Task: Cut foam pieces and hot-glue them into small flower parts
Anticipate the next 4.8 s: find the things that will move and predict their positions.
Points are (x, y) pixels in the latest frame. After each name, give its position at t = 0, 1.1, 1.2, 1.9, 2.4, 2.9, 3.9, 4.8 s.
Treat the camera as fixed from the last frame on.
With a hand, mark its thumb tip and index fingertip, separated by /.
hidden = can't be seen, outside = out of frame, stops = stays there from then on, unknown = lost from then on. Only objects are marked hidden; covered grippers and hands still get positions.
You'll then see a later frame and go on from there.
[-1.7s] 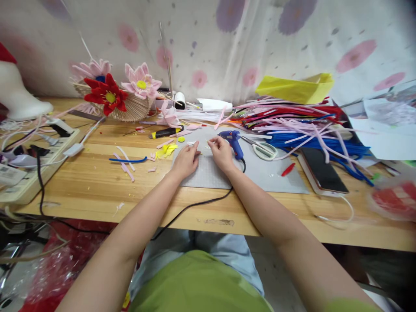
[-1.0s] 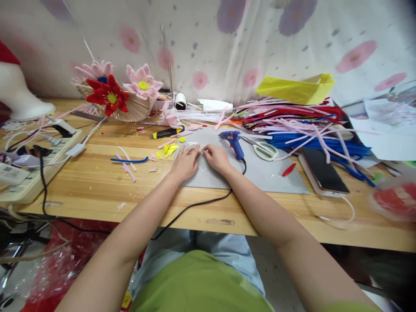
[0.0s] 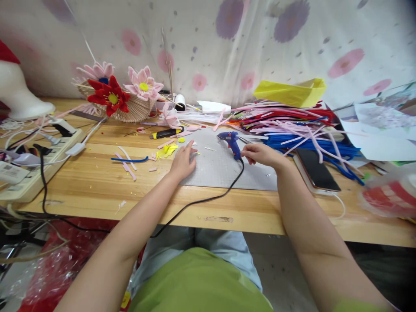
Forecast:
blue hot glue gun: (231, 140) (231, 140) (231, 140) (231, 140) (231, 140) (231, 140) (230, 140) (212, 150)
left hand: (194, 158)/(195, 140) (155, 137)/(143, 128) (145, 136)/(133, 128) (158, 139)/(149, 127) (169, 143)/(165, 131) (192, 154)/(190, 142) (187, 153)/(188, 153) (187, 154)/(188, 156)
right hand: (240, 154)/(244, 159) (160, 148)/(164, 154) (154, 157)/(153, 156) (197, 144)/(192, 139) (200, 142)/(196, 135) (198, 154)/(191, 148) (233, 146)/(239, 148) (207, 156)/(206, 155)

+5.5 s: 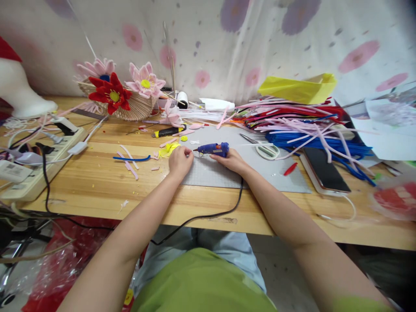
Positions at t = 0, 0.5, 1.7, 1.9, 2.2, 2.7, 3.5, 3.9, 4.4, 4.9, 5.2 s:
blue hot glue gun: (215, 150) (216, 149) (238, 135) stops
small yellow foam strip: hidden hidden hidden hidden (168, 147) (189, 144) (199, 152) stops
thin pale stick: (192, 151) (192, 151) (158, 135) (153, 135) (152, 134) (160, 135) (196, 151) stops
left hand: (190, 153)/(191, 154) (191, 152)/(191, 154) (158, 136)/(158, 137) (155, 136)/(154, 137) (151, 136)/(151, 137) (160, 137)/(160, 138) (195, 153)/(195, 153) stops
right hand: (210, 156)/(209, 153) (211, 155)/(210, 151) (224, 151)/(228, 155) (190, 157)/(189, 157) (170, 154)/(168, 155) (192, 141)/(193, 141) (201, 153)/(201, 147) stops

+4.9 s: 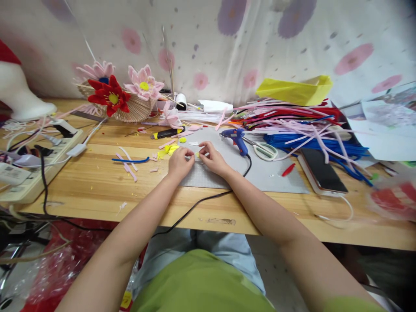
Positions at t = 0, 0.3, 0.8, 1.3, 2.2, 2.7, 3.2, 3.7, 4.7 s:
left hand: (192, 156)/(192, 156) (192, 157)/(192, 154) (199, 149)/(197, 156) (199, 155)/(197, 157) (199, 159)/(196, 157) (196, 156)/(196, 157) (198, 155)/(197, 156) (201, 156)/(197, 157) (197, 148)/(192, 151)

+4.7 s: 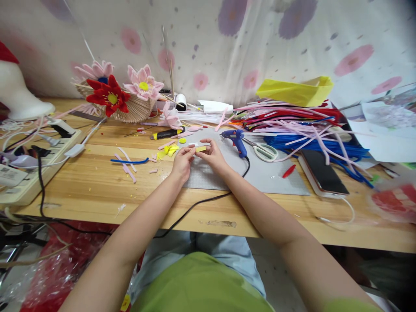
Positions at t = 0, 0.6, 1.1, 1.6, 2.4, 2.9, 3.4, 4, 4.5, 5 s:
left hand: (197, 149)/(192, 152) (198, 148)/(194, 151) (197, 149)/(193, 152) (198, 148)/(193, 152) (177, 135)/(177, 142) (200, 150)/(198, 147) (198, 149)/(196, 151) (199, 148)/(195, 149) (199, 148)/(193, 152) (199, 149)/(196, 150)

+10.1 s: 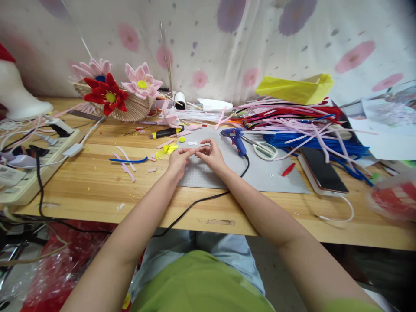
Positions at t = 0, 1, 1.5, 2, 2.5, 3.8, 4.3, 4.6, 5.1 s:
blue hot glue gun: (235, 136) (235, 136) (235, 137) (239, 129) (215, 147) (215, 147) (216, 147) (220, 145) (247, 133)
small yellow foam strip: (196, 151) (196, 150) (188, 149) stops
left hand: (197, 149)/(193, 151) (197, 150)/(195, 150) (190, 149)/(188, 149) stops
right hand: (194, 152)/(202, 145) (195, 152)/(204, 145) (236, 152)/(245, 156) (231, 135)/(234, 137) (209, 155)/(213, 155) (209, 155)/(211, 154) (210, 156)/(212, 155) (215, 152)/(219, 152) (238, 136)/(242, 145)

